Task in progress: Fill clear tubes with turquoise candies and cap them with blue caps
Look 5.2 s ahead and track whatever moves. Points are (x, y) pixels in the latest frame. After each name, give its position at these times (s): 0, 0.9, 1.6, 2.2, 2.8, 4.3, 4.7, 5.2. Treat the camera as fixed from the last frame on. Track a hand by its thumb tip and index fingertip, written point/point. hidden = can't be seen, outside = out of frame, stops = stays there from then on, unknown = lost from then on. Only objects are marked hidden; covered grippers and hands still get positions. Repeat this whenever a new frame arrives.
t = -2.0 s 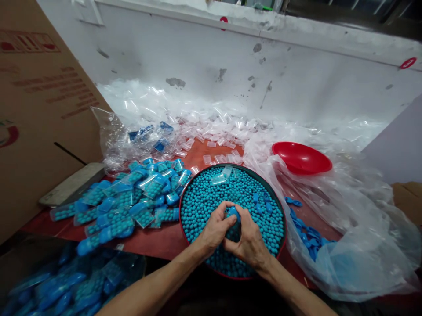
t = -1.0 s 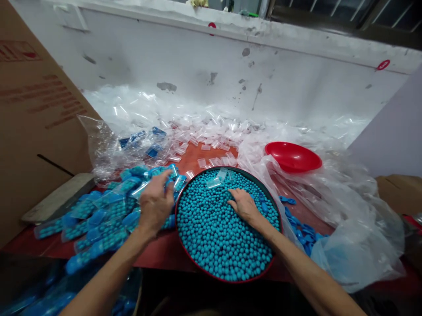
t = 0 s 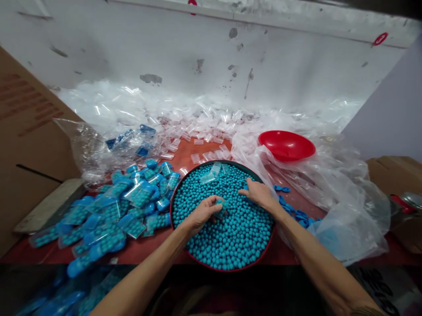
clear tube of turquoise candies: (220, 209) (222, 210) (221, 215) (222, 214) (223, 216) (219, 221) (214, 229) (123, 175)
blue cap: hidden (226, 198) (224, 204) (224, 205) (224, 207) (217, 208) (211, 215) (127, 170)
left hand: (223, 206)/(224, 204) (226, 208)/(226, 200) (227, 212)/(228, 203) (227, 211)/(227, 200) (227, 215)/(227, 204) (224, 213)/(223, 206) (218, 218)/(218, 212) (130, 173)/(129, 167)
right hand: (243, 190)/(247, 185) (231, 200)/(226, 196) (234, 210)/(225, 204) (236, 214)/(226, 209) (235, 216)/(231, 207) (218, 238)/(220, 200) (209, 239)/(213, 207) (222, 178)/(212, 171)

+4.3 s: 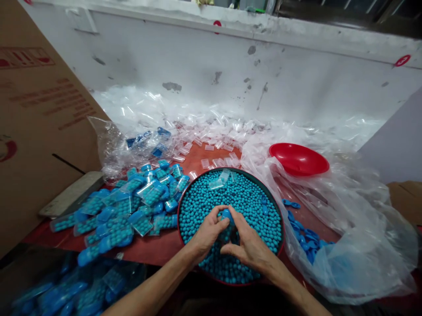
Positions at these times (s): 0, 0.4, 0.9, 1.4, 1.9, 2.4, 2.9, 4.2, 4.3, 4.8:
clear tube of turquoise candies: (226, 227) (221, 235) (139, 172) hidden hidden hidden hidden hidden hidden hidden
blue cap: (226, 214) (219, 221) (143, 167) hidden hidden hidden hidden hidden hidden hidden
clear plastic tube: hidden hidden hidden hidden (233, 217) (231, 204) (230, 212) stops
left hand: (233, 220)/(231, 213) (226, 224)/(226, 219) (146, 171)/(145, 165) (221, 196)/(224, 185) (232, 218)/(232, 217) (232, 203)/(234, 204) (226, 214)/(230, 203) (222, 176)/(227, 171) (219, 182)/(227, 177) (218, 202)/(224, 196)
right hand: (224, 246)/(228, 207) (214, 245)/(221, 213) (231, 185)/(222, 177) (232, 186)/(228, 186) (239, 220)/(242, 221) (238, 212)/(241, 217) (245, 207)/(238, 200) (233, 174)/(229, 170) (240, 180)/(233, 176) (245, 203)/(241, 195)

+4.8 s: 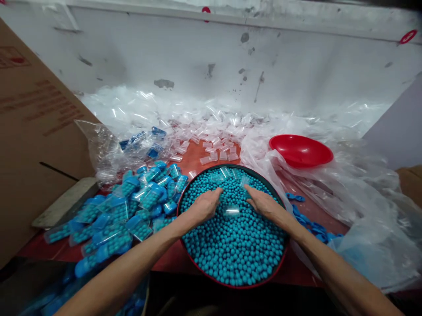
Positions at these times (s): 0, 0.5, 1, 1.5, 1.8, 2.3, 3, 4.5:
clear plastic tube: (232, 212) (229, 213) (228, 243) (225, 225) (222, 223) (227, 224) (227, 224) (226, 218)
clear plastic tube: hidden hidden (228, 216) (236, 210) (238, 204) (232, 217) hidden hidden
left hand: (218, 202)/(224, 194) (230, 211)/(232, 204) (225, 255)/(231, 244) (227, 235)/(229, 222) (225, 234)/(227, 220) (227, 235)/(228, 221) (225, 237)/(231, 217) (228, 232)/(226, 202)
right hand: (247, 200)/(242, 192) (236, 216)/(232, 206) (234, 225)/(229, 218) (237, 211)/(236, 210) (238, 209)/(236, 204) (233, 213)/(235, 219) (243, 186)/(244, 179) (231, 219)/(227, 218)

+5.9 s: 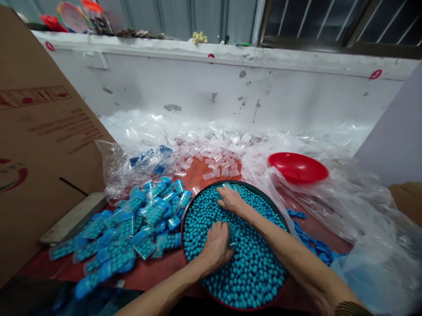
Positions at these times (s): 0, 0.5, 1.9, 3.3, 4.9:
clear plastic tube: (231, 239) (237, 232) (216, 235) hidden hidden
left hand: (229, 248)/(230, 233) (236, 244)/(238, 219) (215, 244)/(214, 223) (246, 231)/(233, 210) (229, 231)/(231, 215)
right hand: (221, 199)/(217, 192) (240, 221)/(232, 219) (238, 232)/(234, 211) (249, 197)/(242, 197) (321, 256)/(314, 222)

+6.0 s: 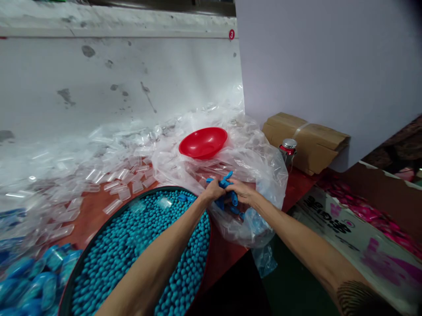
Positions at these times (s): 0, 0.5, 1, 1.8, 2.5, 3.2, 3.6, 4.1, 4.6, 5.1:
handful of blue caps: (225, 190) (184, 195) (179, 206) stops
handful of blue caps: hidden hidden hidden hidden (249, 205) (247, 198) (238, 185) (196, 201) (188, 219) (188, 219)
left hand: (226, 193)/(226, 186) (188, 196)/(188, 189) (175, 202)/(178, 192) (217, 195)/(214, 196) (224, 193)/(223, 189) (247, 203)/(244, 194) (235, 192)/(237, 185) (193, 203)/(196, 194) (227, 201)/(229, 200) (239, 205)/(236, 188)
right hand: (226, 191)/(218, 184) (186, 203)/(175, 193) (235, 190)/(231, 192) (241, 196)/(238, 195) (256, 190)/(252, 188) (253, 197)/(248, 194) (241, 186)/(235, 186) (206, 194)/(201, 191) (281, 200)/(288, 193) (269, 191)/(267, 186)

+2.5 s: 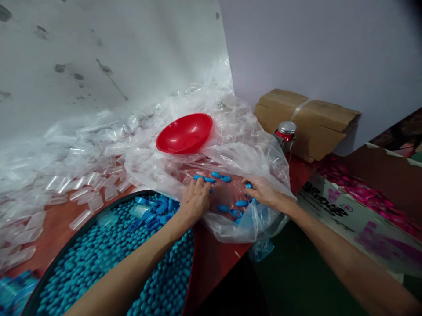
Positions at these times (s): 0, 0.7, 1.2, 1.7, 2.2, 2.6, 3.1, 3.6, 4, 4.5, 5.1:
handful of blue caps: (240, 207) (238, 197) (226, 185) (177, 209) (168, 232) stops
clear tube of turquoise candies: hidden hidden hidden hidden hidden hidden hidden hidden hidden (112, 311) outside
left hand: (210, 195)/(209, 190) (238, 205)/(235, 193) (222, 195)/(225, 185) (171, 214)/(175, 202) (212, 207)/(215, 205) (229, 208)/(225, 188) (232, 199)/(232, 192) (247, 221)/(240, 201) (213, 204)/(218, 198) outside outside
right hand: (248, 188)/(243, 186) (245, 196)/(240, 192) (229, 187)/(223, 187) (184, 204)/(177, 200) (277, 201)/(285, 190) (263, 192)/(260, 184) (242, 218)/(232, 215) (255, 216)/(251, 216) (231, 201)/(228, 197) (130, 287)/(123, 275) outside

